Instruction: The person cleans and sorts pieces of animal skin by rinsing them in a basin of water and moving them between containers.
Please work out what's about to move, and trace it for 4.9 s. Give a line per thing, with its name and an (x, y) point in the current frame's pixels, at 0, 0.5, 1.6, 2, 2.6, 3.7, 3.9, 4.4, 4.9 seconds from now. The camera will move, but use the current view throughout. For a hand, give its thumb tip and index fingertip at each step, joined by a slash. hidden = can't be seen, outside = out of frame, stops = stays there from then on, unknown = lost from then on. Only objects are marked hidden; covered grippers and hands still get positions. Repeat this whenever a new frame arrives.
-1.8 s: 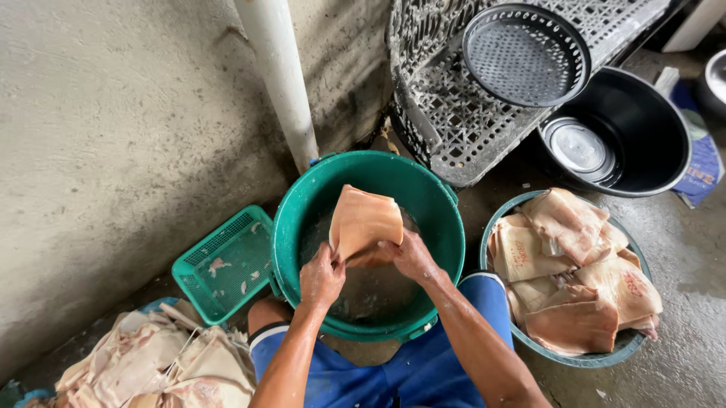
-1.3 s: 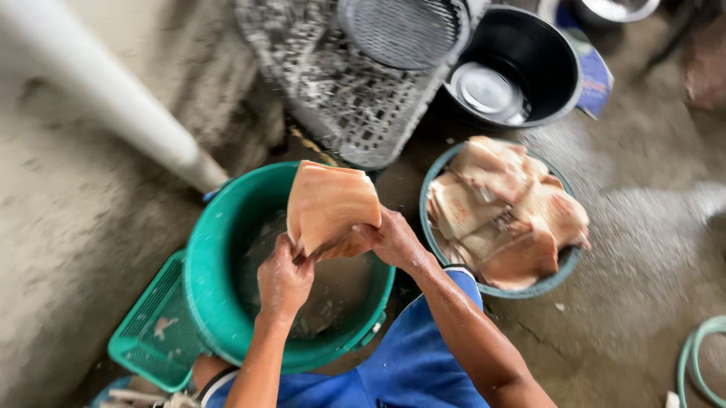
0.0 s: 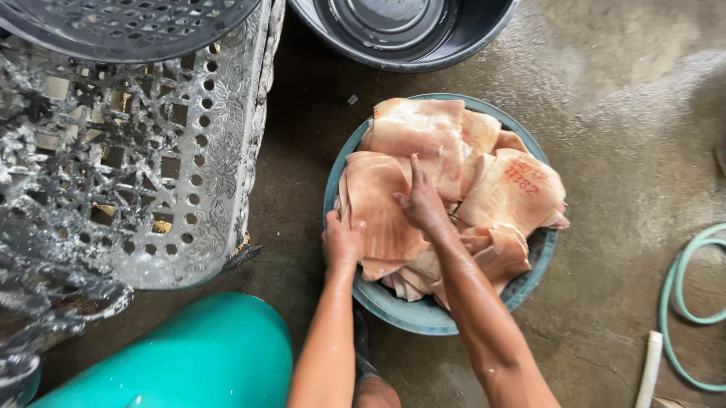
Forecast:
stack of pinkish skin pieces: (380, 213) (371, 208) (372, 234) stops
pinkish-orange skin piece: hidden hidden hidden (211, 349) (190, 375) outside outside outside outside
left hand: (365, 226)/(340, 210) (357, 222)/(346, 196) outside outside outside outside outside outside outside
right hand: (394, 194)/(415, 153) (371, 202)/(373, 178) outside (213, 365)/(217, 313) (243, 372)/(251, 335) outside outside/(122, 404) outside outside

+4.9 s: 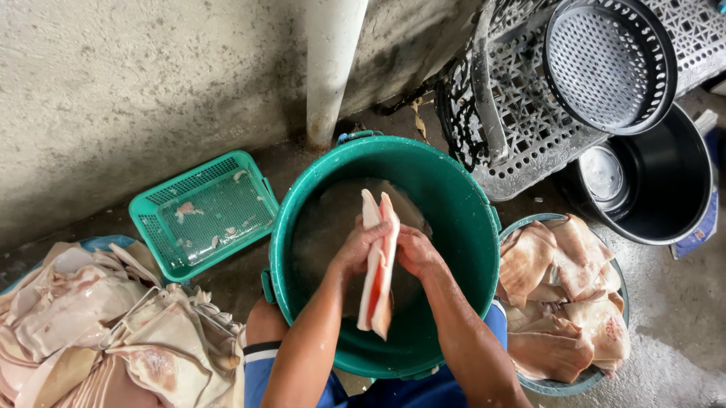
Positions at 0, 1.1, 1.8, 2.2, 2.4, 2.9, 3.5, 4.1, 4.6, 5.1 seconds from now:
pinkish-orange skin piece: (371, 261) (356, 267) (356, 248) (358, 270) (363, 271) (359, 276) (372, 267) (379, 277) (376, 302) (367, 291)
pale skin piece with red stamp: (388, 263) (398, 317) (364, 222) hidden hidden hidden (352, 238) (357, 252) (356, 266) (353, 268)
left hand: (387, 219)/(384, 211) (329, 228)/(328, 224) (333, 235)/(336, 236) (330, 239)/(339, 244) (330, 242)/(341, 245) (341, 244)/(347, 247) (365, 245)/(361, 248) (350, 260)/(347, 262) (352, 273)/(346, 272) (341, 272)/(334, 272)
right hand: (390, 231)/(380, 227) (436, 325)/(436, 309) (362, 218)/(374, 201) (359, 244)/(364, 233) (345, 258)/(341, 248) (379, 240)/(380, 235) (372, 253)/(367, 246) (355, 240)/(351, 223) (389, 237)/(391, 224) (382, 255)/(386, 245)

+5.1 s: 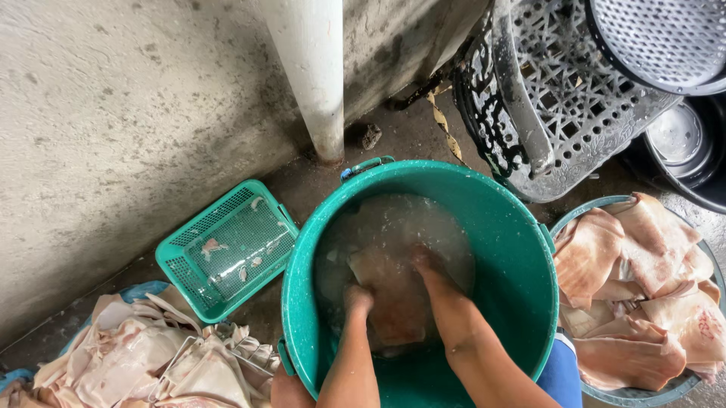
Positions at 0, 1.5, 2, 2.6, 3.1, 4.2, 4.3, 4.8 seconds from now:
pinkish-orange skin piece: (396, 312) (383, 307) (406, 296) (406, 296) (406, 296) hidden hidden (411, 288)
pale skin piece with red stamp: (380, 278) (361, 263) (367, 246) (371, 265) (370, 263) (405, 268) (406, 267) (391, 236)
left hand: (368, 284)/(361, 284) (349, 269)/(358, 269) (351, 262)/(354, 271) (330, 263)/(352, 253) (326, 267)/(351, 254) (393, 274)/(375, 269) (396, 273)/(378, 268) (374, 244)/(376, 244)
right hand: (410, 259)/(412, 247) (369, 265)/(365, 247) (393, 238)/(391, 233) (351, 292)/(351, 271) (390, 263)/(387, 245) (409, 290)/(410, 282) (409, 295)/(410, 287) (412, 252)/(406, 240)

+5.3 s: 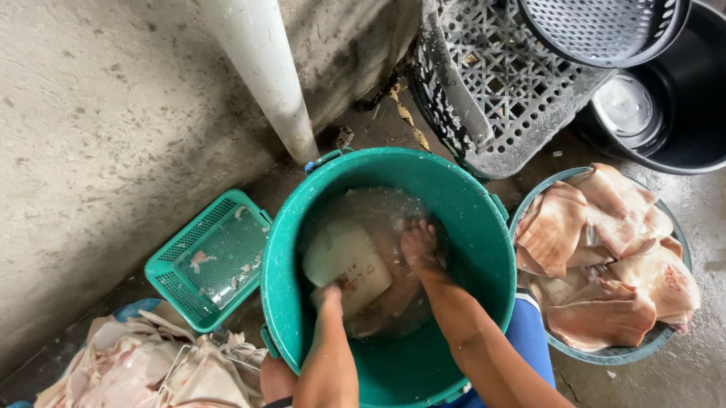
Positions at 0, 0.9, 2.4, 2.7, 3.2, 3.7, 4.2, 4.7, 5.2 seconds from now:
pale skin piece with red stamp: (346, 266) (344, 259) (316, 261) stops
pale skin piece with dark red blotch: hidden (423, 249) (419, 250) (416, 260) (395, 265) (384, 242) (385, 258) (377, 224) (359, 244)
left hand: (329, 277)/(327, 275) (330, 270)/(316, 277) (376, 248)/(381, 241) (371, 254)/(378, 247) (349, 217)/(370, 220) (355, 255)/(345, 253) (330, 245)/(340, 248) (352, 249)/(353, 245) (315, 249)/(339, 247)
right hand: (404, 234)/(404, 223) (424, 233)/(432, 228) (389, 259)/(382, 252) (390, 276)/(391, 276) (417, 258)/(409, 246) (371, 234)/(379, 218) (355, 257)/(353, 244) (385, 215)/(390, 207) (343, 260)/(337, 241)

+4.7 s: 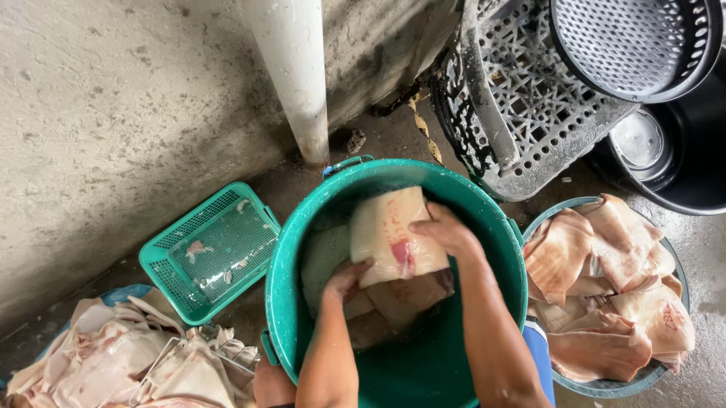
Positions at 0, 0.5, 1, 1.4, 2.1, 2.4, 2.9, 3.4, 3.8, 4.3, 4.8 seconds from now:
pale skin piece with red stamp: (329, 266) (329, 266) hidden hidden (339, 255) (339, 251) (356, 245) (412, 300) (417, 307) (410, 301) (411, 299)
pale skin piece with dark red blotch: (396, 236) (375, 254) (376, 271) (368, 244) (356, 287) (356, 287) (363, 278) (415, 311) (422, 315) (415, 307) (415, 305)
left hand: (370, 259)/(370, 254) (334, 255)/(357, 255) (338, 261)/(361, 262) (339, 234)/(356, 235) (332, 258)/(318, 260) (339, 262)/(326, 264) (353, 262)/(340, 256) (396, 317)/(389, 296) (384, 322)/(379, 310) (390, 323)/(375, 307) (391, 322)/(374, 306)
right hand: (412, 230)/(416, 222) (364, 271)/(360, 251) (385, 252)/(389, 235) (385, 255)/(377, 240) (343, 258)/(343, 257) (355, 252)/(366, 262) (373, 257)/(374, 262) (438, 322)/(435, 302) (433, 333)/(426, 321) (428, 319)/(421, 309) (425, 318)/(422, 305)

